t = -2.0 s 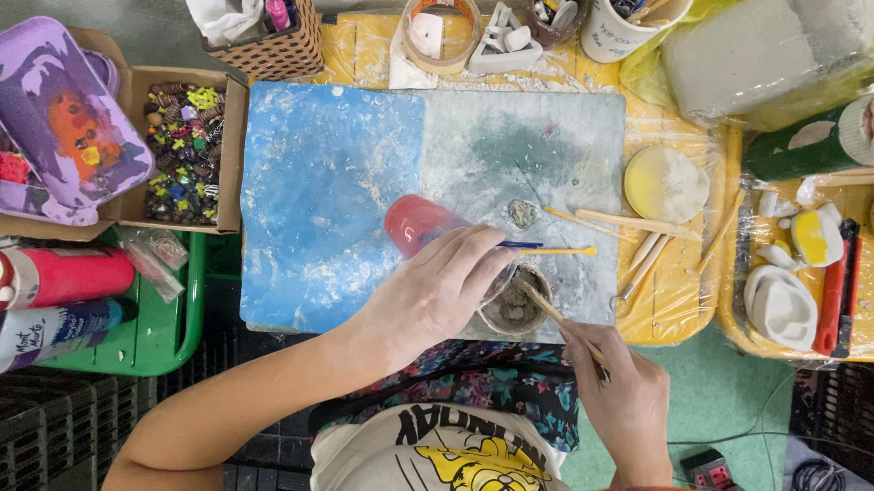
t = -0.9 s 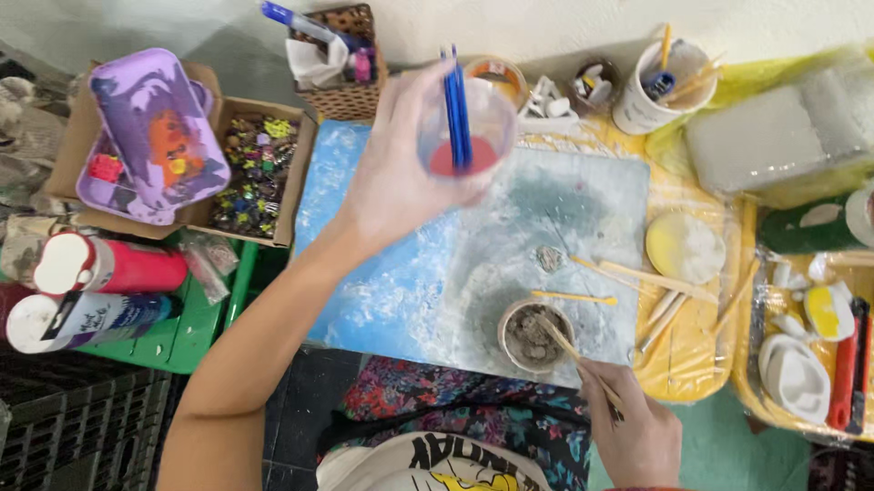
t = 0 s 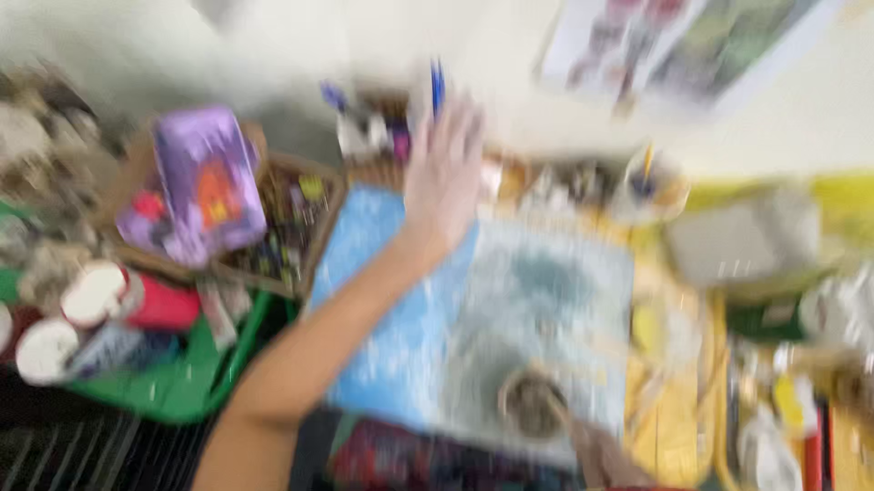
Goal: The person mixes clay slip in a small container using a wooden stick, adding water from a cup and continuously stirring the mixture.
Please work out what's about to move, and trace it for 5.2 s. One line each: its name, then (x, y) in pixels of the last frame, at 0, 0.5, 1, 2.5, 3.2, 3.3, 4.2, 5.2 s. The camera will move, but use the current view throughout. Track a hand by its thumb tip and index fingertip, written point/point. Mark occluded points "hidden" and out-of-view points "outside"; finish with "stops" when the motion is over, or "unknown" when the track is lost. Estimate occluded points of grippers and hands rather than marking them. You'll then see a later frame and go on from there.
clear plastic cup with red base and blue brushes: (437, 116) (440, 189) (440, 189) hidden hidden hidden hidden hidden
small cup of grey clay slip: (534, 404) (534, 404) (508, 349) (514, 340) (517, 342) (516, 343) (523, 341) (528, 344)
wooden stirring stick: (571, 427) (550, 404) (522, 374) (549, 369) (548, 344) (554, 339) (584, 398) (557, 371)
left hand: (482, 185)/(476, 116) (503, 398)/(542, 335) (528, 402)/(517, 296) (528, 390)/(526, 296) (524, 392)/(530, 311) (526, 392)/(530, 312) (530, 391)/(537, 313) (538, 396)/(539, 313)
right hand: (569, 430)/(570, 405) (600, 455)/(603, 439) (544, 408)/(540, 380) (596, 411)/(560, 363) (585, 372)/(570, 352) (591, 362)/(571, 335) (578, 388)/(595, 419) (582, 391)/(576, 366)

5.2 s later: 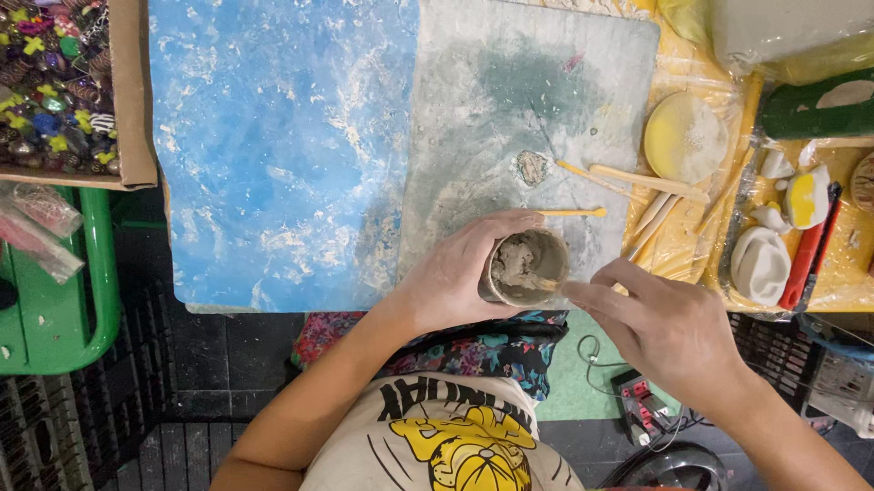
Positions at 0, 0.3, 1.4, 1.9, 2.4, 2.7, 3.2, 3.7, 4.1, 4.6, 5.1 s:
wooden stirring stick: (556, 286) (562, 289) (552, 265) (547, 282) (577, 283) (550, 268) (547, 272) (543, 260) (555, 267) (567, 256) (570, 262)
left hand: (531, 310)/(531, 221) (531, 310)/(532, 221) (526, 309)/(532, 219) (528, 308)/(531, 218) (527, 302)/(529, 217) (521, 308)/(525, 216) (516, 311)/(526, 222) (512, 311)/(524, 222) (517, 315)/(527, 222) (515, 312)/(523, 222) (523, 311)/(520, 223)
right hand: (586, 305)/(579, 279) (586, 308)/(589, 290) (582, 295)/(564, 268) (592, 317)/(570, 285) (596, 310)/(571, 282) (618, 323)/(592, 293) (619, 324)/(566, 269) (590, 303)/(568, 273) (601, 308)/(558, 270) (605, 280)/(566, 257) (590, 276)/(559, 263)

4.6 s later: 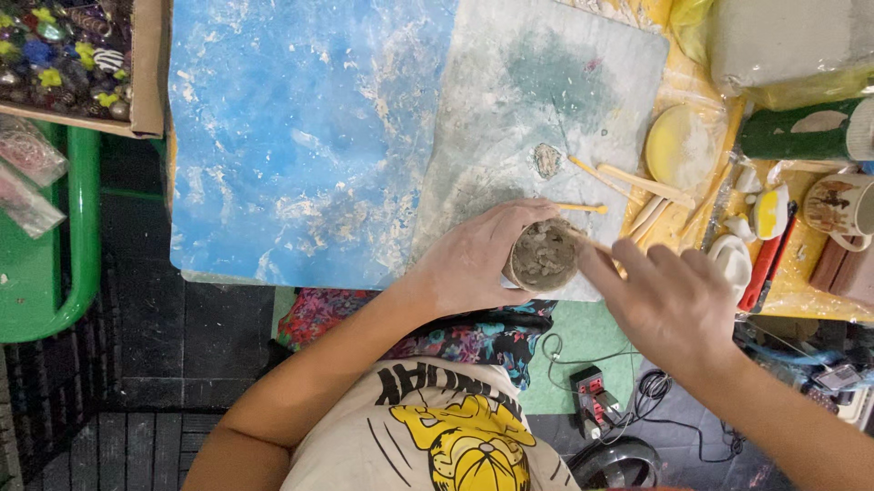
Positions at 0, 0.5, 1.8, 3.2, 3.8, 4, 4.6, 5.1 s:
wooden stirring stick: (590, 247) (590, 254) (596, 240) (577, 270) (585, 279) (590, 284) (597, 293) (604, 284)
right hand: (623, 271)/(591, 248) (606, 268)/(581, 253) (618, 246)/(600, 235) (596, 293)/(584, 266) (617, 323)/(599, 282) (622, 328)/(605, 288) (645, 358)/(620, 306) (649, 313)/(652, 299)

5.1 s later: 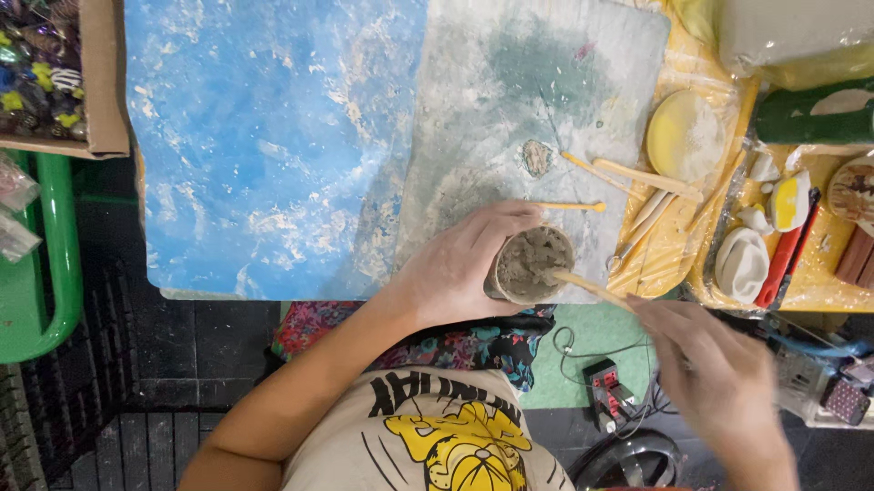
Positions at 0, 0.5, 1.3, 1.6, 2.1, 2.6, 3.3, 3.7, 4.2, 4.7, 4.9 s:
small cup of grey clay slip: (531, 265) (535, 264) (534, 263) (529, 262) (527, 268) (527, 268) (527, 261) (529, 262) (524, 251) stops
wooden stirring stick: (598, 291) (567, 282) (586, 298) (589, 297) (577, 311) (573, 286) (588, 256) (590, 258) (580, 236) (571, 224) (564, 221)
left hand: (530, 306)/(535, 222) (532, 303)/(537, 223) (535, 302)/(536, 219) (534, 304)/(531, 218) (520, 308)/(541, 231) (516, 304)/(544, 235) (518, 299)/(541, 223) (522, 304)/(541, 227) (525, 299)/(535, 214) (523, 290)/(530, 203) (522, 289)/(529, 199)
right hand: (647, 321)/(650, 307) (582, 289)/(585, 289) (595, 307)/(603, 308) (606, 310)/(617, 318) (604, 336)/(609, 332) (589, 318)/(590, 294) (622, 282)/(592, 251) (600, 272)/(598, 255) (594, 247)/(605, 243) (594, 233)/(594, 223) (607, 233)/(587, 214)

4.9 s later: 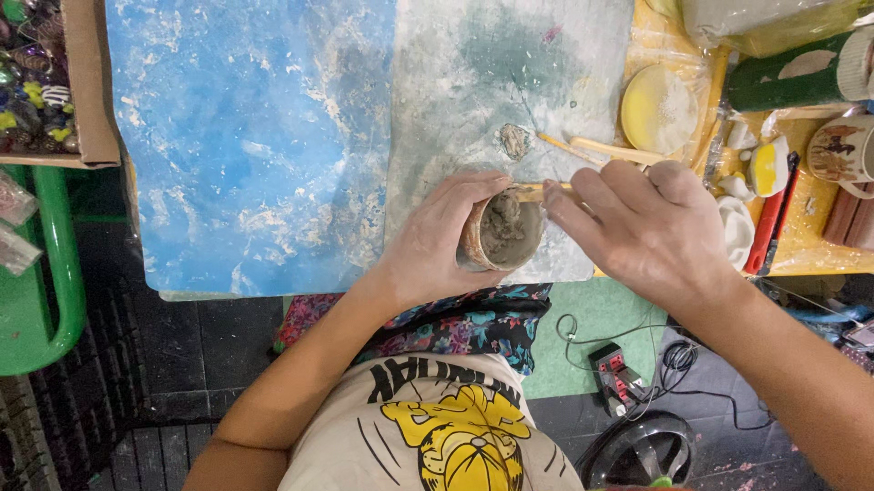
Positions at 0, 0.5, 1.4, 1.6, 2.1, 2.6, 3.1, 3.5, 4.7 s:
small cup of grey clay slip: (504, 230) (488, 233) (497, 227) (497, 231) (493, 230) (493, 235) (506, 243) (519, 251) (516, 243)
wooden stirring stick: (539, 196) (521, 217) (487, 254) (524, 245) (530, 229) (548, 234) (537, 249) (555, 252) (524, 296)
left hand: (507, 269)/(504, 178) (501, 271)/(501, 183) (501, 270)/(495, 185) (500, 276)/(495, 188) (504, 272)/(492, 186) (506, 275)/(488, 192) (511, 276)/(497, 207) (513, 275)/(510, 225) (514, 262)/(505, 223)
right hand: (583, 205)/(561, 187) (545, 220)/(556, 217) (509, 265)/(523, 264) (575, 264)/(518, 239) (578, 260)/(549, 245) (618, 288)/(576, 248) (575, 300)/(543, 251) (593, 301)/(559, 259) (543, 295)/(528, 307)

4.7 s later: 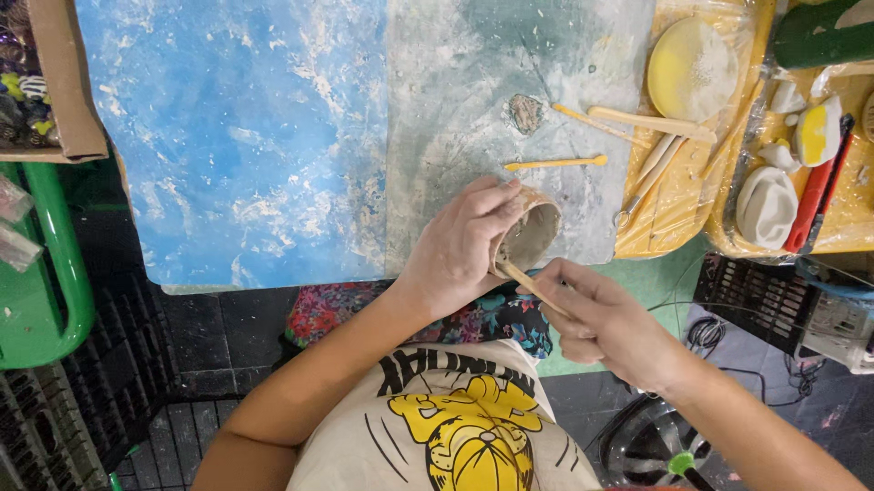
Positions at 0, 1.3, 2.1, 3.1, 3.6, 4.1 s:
small cup of grey clay slip: (526, 232) (509, 217) stops
wooden stirring stick: (535, 288) (542, 243) (513, 220) (526, 216) stops
left hand: (524, 252)/(513, 212) (521, 260)/(498, 174) (503, 263)/(498, 160) (504, 262)/(496, 158) stops
right hand: (555, 287)/(540, 299) (615, 278)/(585, 233) (557, 280)/(529, 225) (552, 264)/(553, 231) (539, 256)/(539, 228) (539, 256)/(540, 229)

